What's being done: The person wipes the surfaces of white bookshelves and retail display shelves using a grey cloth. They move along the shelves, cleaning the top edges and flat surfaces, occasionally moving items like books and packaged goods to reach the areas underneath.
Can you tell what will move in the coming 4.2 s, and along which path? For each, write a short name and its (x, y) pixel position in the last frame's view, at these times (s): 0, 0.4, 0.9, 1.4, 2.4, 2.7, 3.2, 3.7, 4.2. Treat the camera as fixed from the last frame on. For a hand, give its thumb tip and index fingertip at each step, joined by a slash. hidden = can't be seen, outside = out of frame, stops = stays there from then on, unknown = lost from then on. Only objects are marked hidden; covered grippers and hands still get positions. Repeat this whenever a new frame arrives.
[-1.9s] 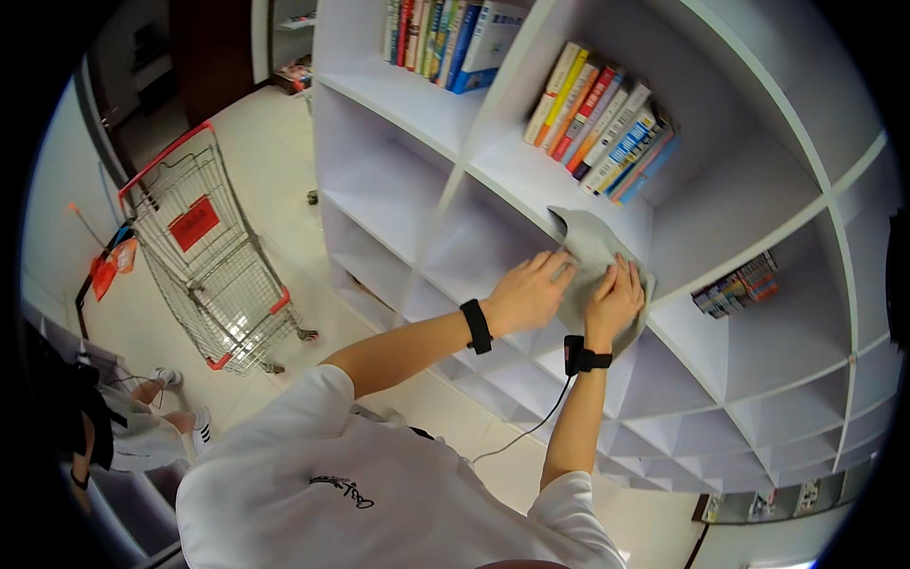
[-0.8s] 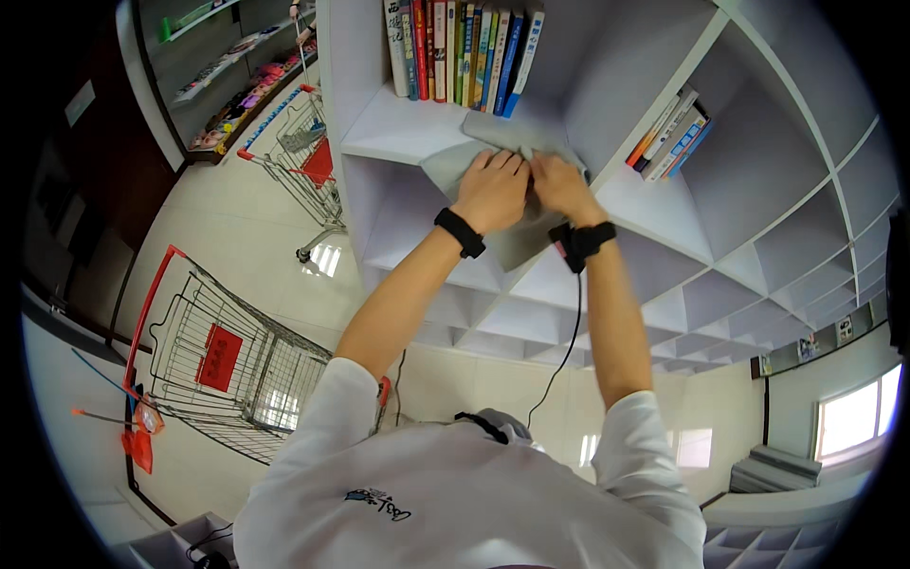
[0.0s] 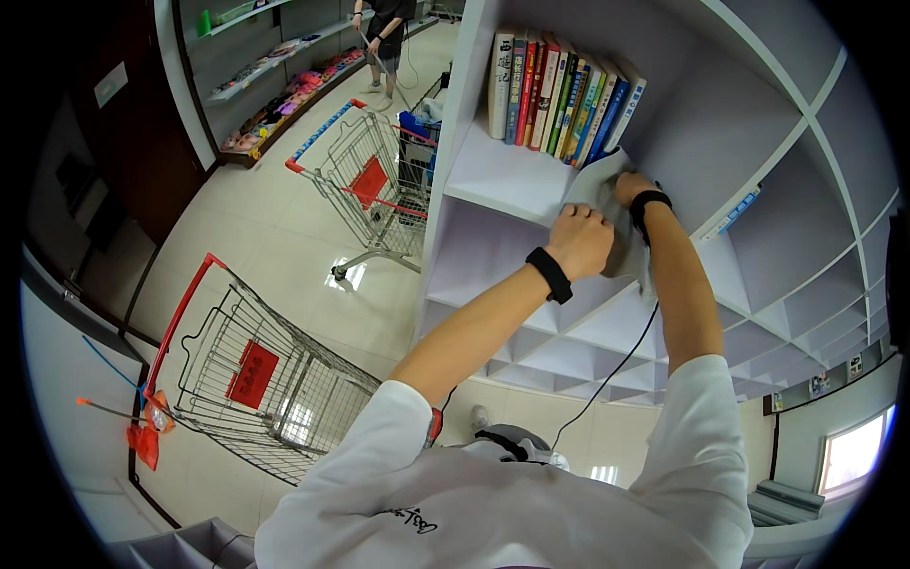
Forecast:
grey cloth: (609, 206) (609, 204) (605, 191) (605, 192) (489, 219) (573, 259) (608, 240) (485, 324) (427, 326)
left hand: (602, 242)/(598, 229) (593, 235)/(594, 218) (620, 245)/(616, 243) (604, 240)/(603, 242) (484, 295)/(489, 289) (529, 311)/(536, 306) (510, 340)/(513, 337) (419, 294)/(430, 287) (401, 263)/(403, 283)
right hand: (622, 184)/(623, 188) (615, 160)/(616, 160) (605, 149)/(609, 149) (622, 179)/(622, 180) (485, 187)/(502, 165) (578, 230)/(598, 205) (613, 243)/(612, 221) (508, 309)/(496, 299) (438, 316)/(427, 314)

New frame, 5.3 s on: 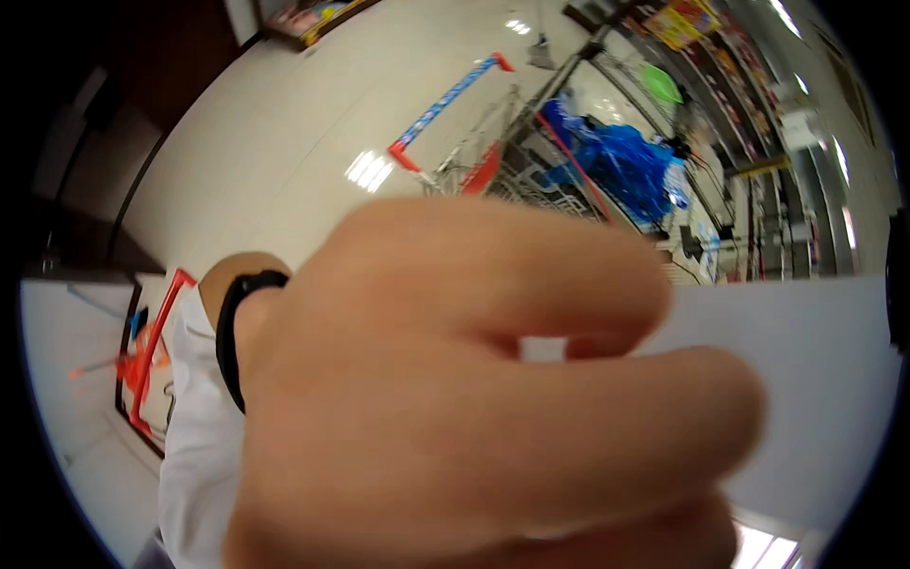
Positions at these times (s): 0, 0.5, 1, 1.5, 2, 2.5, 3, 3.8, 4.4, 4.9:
grey cloth: hidden hidden hidden (327, 18) outside outside outside hidden outside outside
left hand: (612, 456)/(614, 449) outside unknown
right hand: (487, 300)/(482, 285) (405, 164)/(394, 151) (352, 72)/(343, 67) (342, 11)/(338, 9) outside unknown

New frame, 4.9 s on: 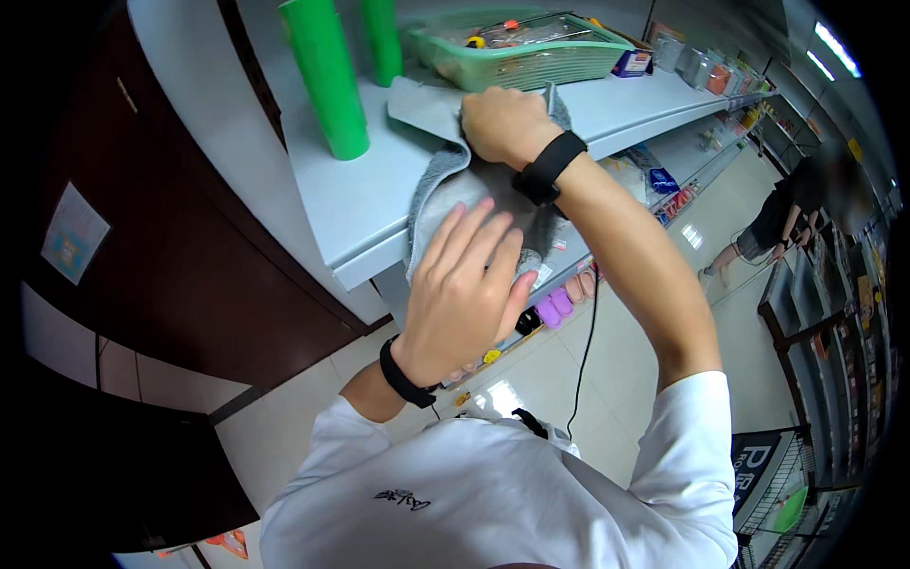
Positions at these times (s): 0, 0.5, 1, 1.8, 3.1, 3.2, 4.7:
grey cloth: (476, 178) (463, 187) (468, 208) (651, 118) (663, 101) (665, 102) (661, 108)
left hand: (520, 277)/(520, 238) (485, 242)/(453, 179) (473, 226)/(446, 171) (648, 129)/(662, 104) (663, 127)/(667, 103) (666, 126)/(670, 102) (651, 132)/(657, 107)
right hand: (474, 118)/(477, 118) (438, 105)/(440, 105) (439, 141)/(420, 134) (657, 98)/(653, 87) (668, 105)/(668, 99) (671, 103)/(671, 98) (660, 107)/(659, 103)

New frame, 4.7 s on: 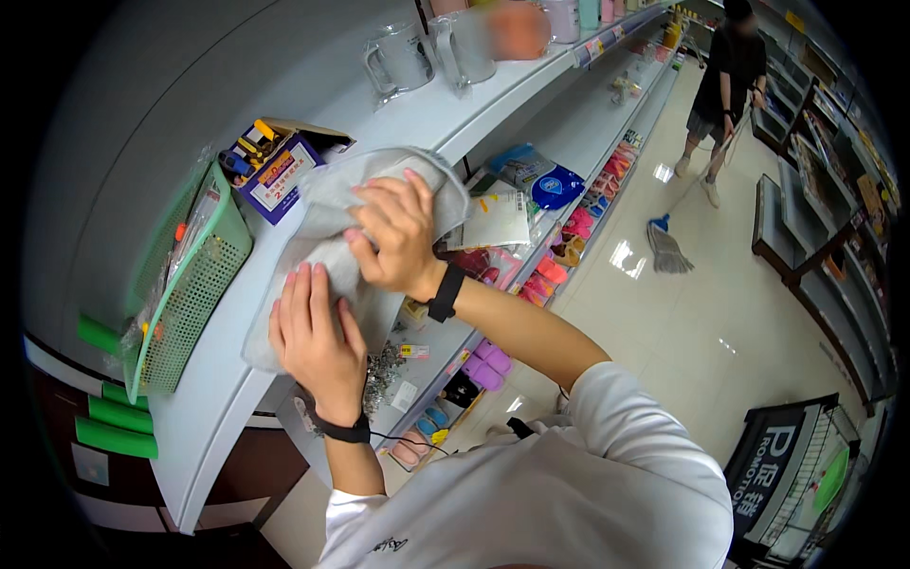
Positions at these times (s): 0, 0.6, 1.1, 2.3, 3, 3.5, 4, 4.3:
grey cloth: (348, 235) (403, 185) (495, 122) (603, 134) (577, 152) (567, 156) (532, 138) (539, 142)
left hand: (337, 299)/(319, 262) (374, 255)/(376, 239) (466, 162)/(472, 140) (617, 141)/(611, 124) (592, 171)/(580, 161) (573, 178)/(559, 161) (527, 163)/(516, 148) (535, 165)/(524, 154)
right hand: (350, 231)/(355, 214) (423, 196)/(403, 181) (514, 129)/(503, 108) (614, 149)/(609, 149) (588, 163)/(577, 153) (572, 157)/(565, 147) (537, 134)/(531, 132) (547, 141)/(539, 138)

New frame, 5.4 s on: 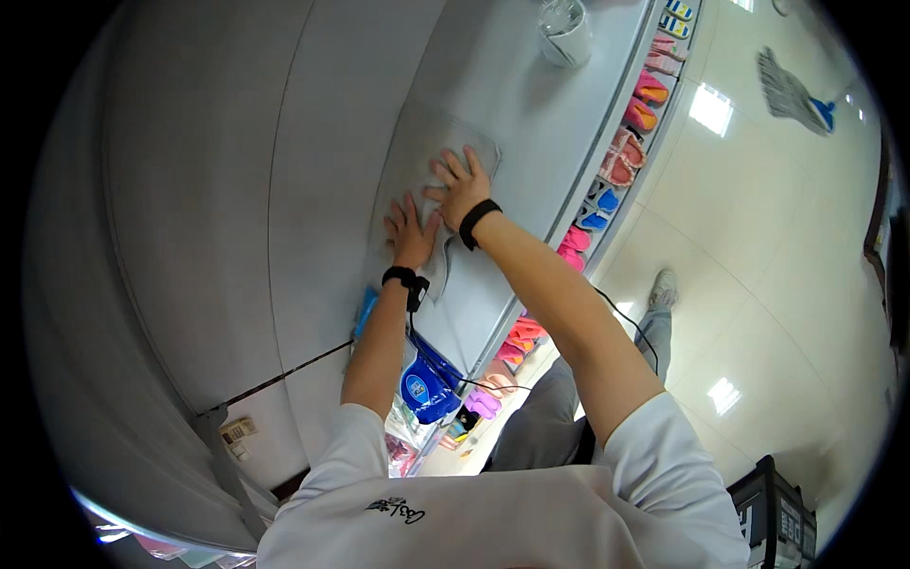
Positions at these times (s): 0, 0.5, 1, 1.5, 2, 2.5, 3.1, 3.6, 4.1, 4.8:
grey cloth: (434, 185) (456, 165) (508, 170) (472, 104) (467, 53) (483, 59) stops
white mug in clear plastic wrap: (564, 34) (564, 34) (564, 34) (564, 34) (564, 34) (534, 92) (438, 278) (414, 328) (424, 337) (434, 303)
pink bottle in yellow packaging: outside outside outside outside outside outside outside outside outside (453, 285)
left hand: (438, 211)/(406, 190) (460, 200)/(423, 180) unknown
right hand: (437, 209)/(428, 187) (465, 194)/(453, 173) (509, 214)/(493, 189) (473, 145)/(463, 129) (543, 116)/(558, 100) (546, 100)/(537, 57) (460, 271)/(435, 246) (595, 70)/(604, 40) outside (475, 306)/(473, 272)

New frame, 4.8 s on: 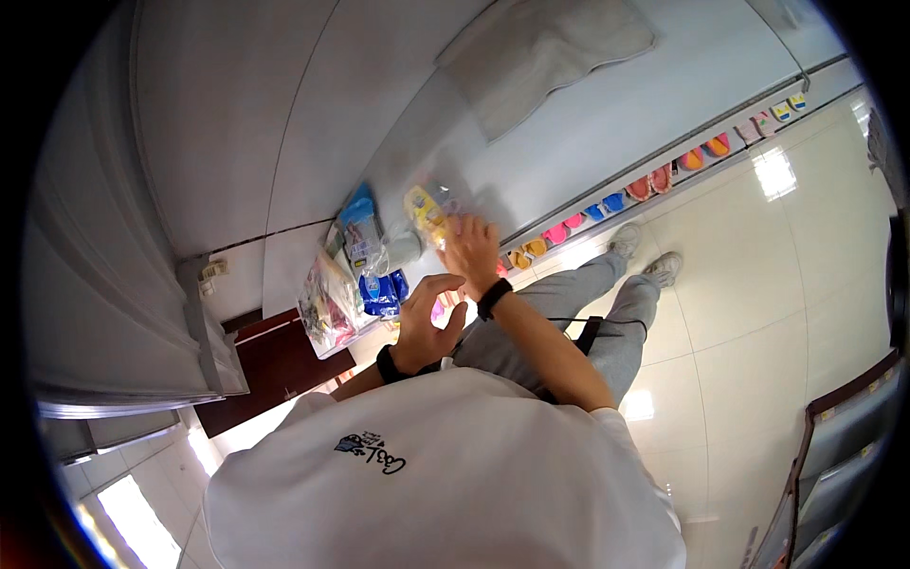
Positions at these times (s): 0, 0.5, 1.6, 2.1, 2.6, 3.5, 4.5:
grey cloth: (547, 54) (543, 39) (625, 79) outside (673, 14) (716, 47) (701, 54)
left hand: (460, 302)/(458, 279) (509, 57)/(496, 36) (581, 111)/(540, 84) outside (646, 22)/outside (706, 20)/(687, 3) (452, 156)/(457, 150)
right hand: (443, 244)/(452, 217) (570, 69)/(580, 44) (632, 70)/(620, 43) outside (672, 0)/outside (708, 69)/(702, 22) (713, 63)/(705, 18)

